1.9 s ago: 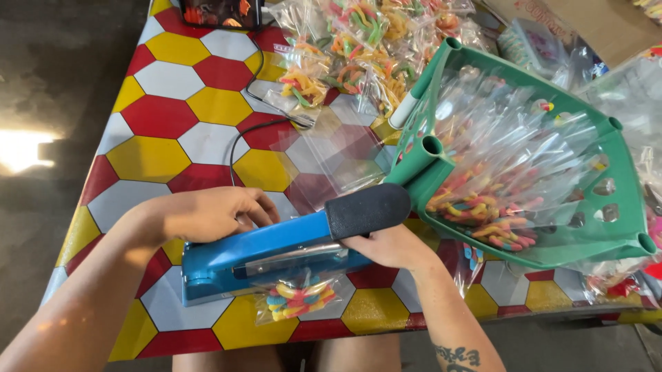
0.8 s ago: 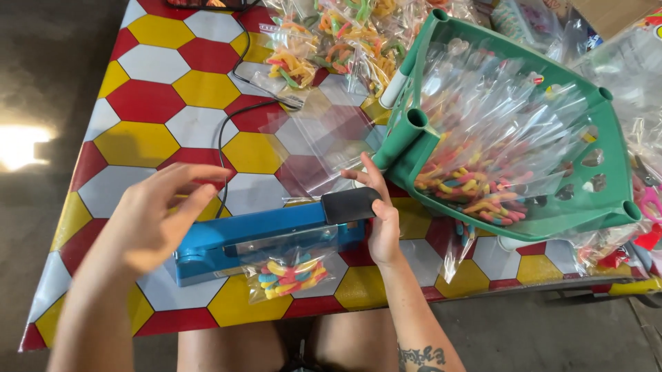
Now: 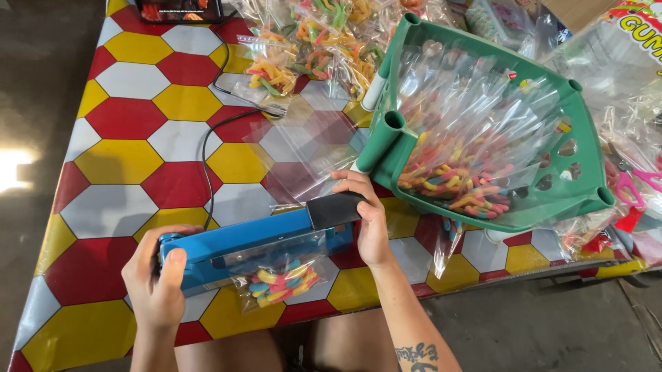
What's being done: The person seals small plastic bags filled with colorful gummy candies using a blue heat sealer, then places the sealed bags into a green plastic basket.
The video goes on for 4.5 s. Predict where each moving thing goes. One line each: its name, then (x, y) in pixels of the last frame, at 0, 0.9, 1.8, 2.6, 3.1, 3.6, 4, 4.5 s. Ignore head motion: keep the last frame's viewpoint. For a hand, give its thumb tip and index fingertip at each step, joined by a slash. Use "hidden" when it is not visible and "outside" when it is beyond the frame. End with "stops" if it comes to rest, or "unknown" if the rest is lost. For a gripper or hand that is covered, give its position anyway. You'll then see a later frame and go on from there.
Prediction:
clear bag of gummy worms: (280, 275) (280, 275) (280, 275) (280, 275) (264, 281) (281, 271) stops
left hand: (180, 250)/(195, 234) (181, 251)/(196, 233) (180, 253)/(197, 234) (176, 255)/(194, 234) (179, 256)/(199, 232) (177, 252)/(196, 232) (175, 254)/(196, 233) (187, 278)/(173, 245)
right hand: (362, 203)/(334, 193) (362, 203)/(335, 195) (364, 206)/(337, 196) (376, 193)/(353, 177) (228, 292)/(235, 252) (321, 245)/(322, 222) (324, 222)/(322, 214) (316, 255)/(313, 262)

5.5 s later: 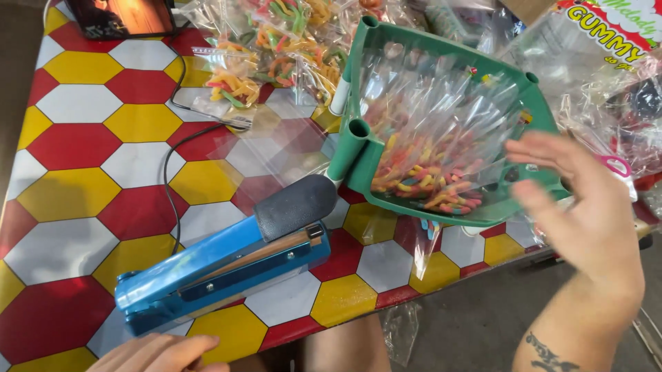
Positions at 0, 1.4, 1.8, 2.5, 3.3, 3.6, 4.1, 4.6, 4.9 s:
clear bag of gummy worms: hidden (317, 313) (296, 317) (265, 301) (249, 300) (240, 300) (251, 299) stops
left hand: (225, 369)/(221, 341) (327, 315)/(302, 276) (230, 324)/(272, 299) (225, 329)/(208, 320) (206, 306)/(200, 299) (206, 301)/(191, 292) (232, 244)/(245, 235) (220, 257)/(239, 240) (214, 259)/(233, 242)
right hand: (521, 193)/(514, 147) (367, 286)/(336, 280) (388, 284)/(375, 279) (337, 279)/(334, 275) (295, 268)/(289, 264) (251, 267)/(250, 268) (252, 248)/(257, 246) (287, 225)/(290, 232) (286, 224)/(290, 234)

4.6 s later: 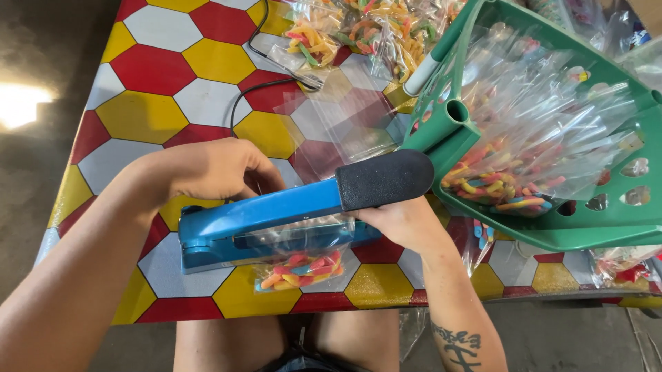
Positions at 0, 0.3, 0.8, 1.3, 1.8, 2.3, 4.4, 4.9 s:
left hand: (277, 210)/(294, 198) (270, 210)/(289, 199) (270, 212)/(289, 200) (265, 211)/(285, 198) (267, 210)/(288, 203) (258, 197)/(280, 209) unknown
right hand: (346, 195)/(347, 202) (346, 193)/(347, 204) (340, 207)/(342, 207) (341, 196)/(345, 206) (341, 197)/(343, 208) (420, 190)/(404, 156) (413, 188)/(369, 166) (412, 188)/(370, 165)

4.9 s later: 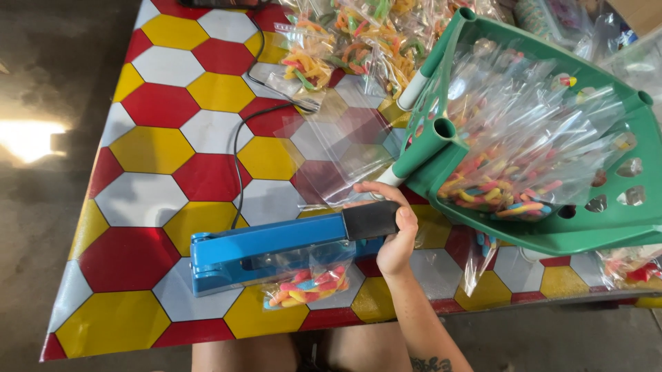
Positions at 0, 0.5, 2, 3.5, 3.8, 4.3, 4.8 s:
clear bag of gummy worms: (307, 279) (307, 279) (307, 279) (307, 279) (306, 279) (309, 274) (361, 345)
right hand: (407, 206)/(365, 186) (402, 208)/(362, 189) (408, 209)/(370, 208) (354, 231)/(351, 222) (356, 228)/(351, 212) (352, 261)/(346, 265) (381, 370)/(374, 343)

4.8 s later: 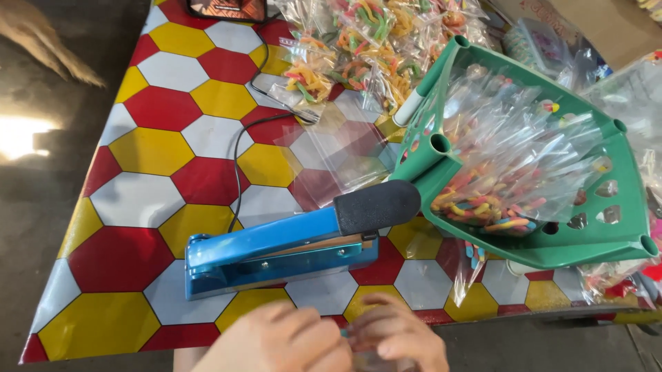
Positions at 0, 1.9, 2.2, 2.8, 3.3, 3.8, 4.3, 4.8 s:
clear bag of gummy worms: hidden (521, 257) (404, 336) (356, 316) (355, 292) (327, 276) (310, 281) (308, 283)
left hand: (342, 361)/(326, 347) (382, 361)/(372, 300) (406, 355)/(348, 279) (349, 318)/(341, 294) (308, 290)/(320, 289) (273, 304)/(270, 295) (269, 302)/(267, 275) (272, 290)/(273, 280)
right hand: (377, 365)/(370, 341) (605, 291)/(596, 283) (465, 351)/(499, 293) (429, 281)/(398, 275) (445, 286)/(428, 276) (394, 271)/(394, 260) (363, 276)/(355, 260) (326, 285)/(320, 265)

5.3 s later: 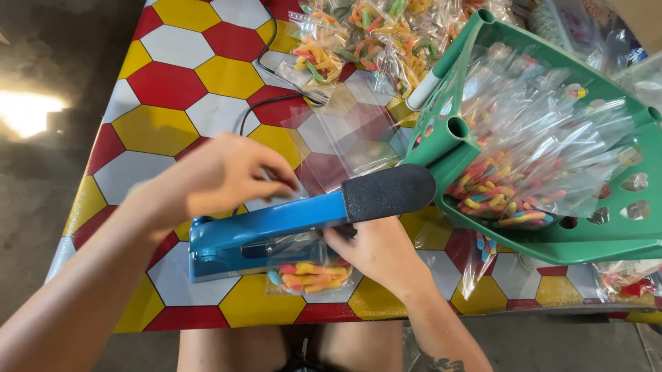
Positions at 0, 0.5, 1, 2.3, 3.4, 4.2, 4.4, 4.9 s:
blue heat sealer: (300, 225) (300, 225) (300, 225) (297, 233) (297, 238) (294, 239) stops
left hand: (293, 195)/(301, 194) (291, 212)/(302, 208) (277, 215)/(291, 205) (281, 200)/(284, 222) (234, 244)/(240, 217) (228, 249)/(226, 217) stops
right hand: (321, 223)/(330, 227) (341, 221)/(344, 212) (341, 209)/(339, 204) (424, 190)/(403, 194) (415, 204)/(372, 183) (417, 201)/(371, 184) (419, 202)/(373, 184) (420, 203)/(369, 189)

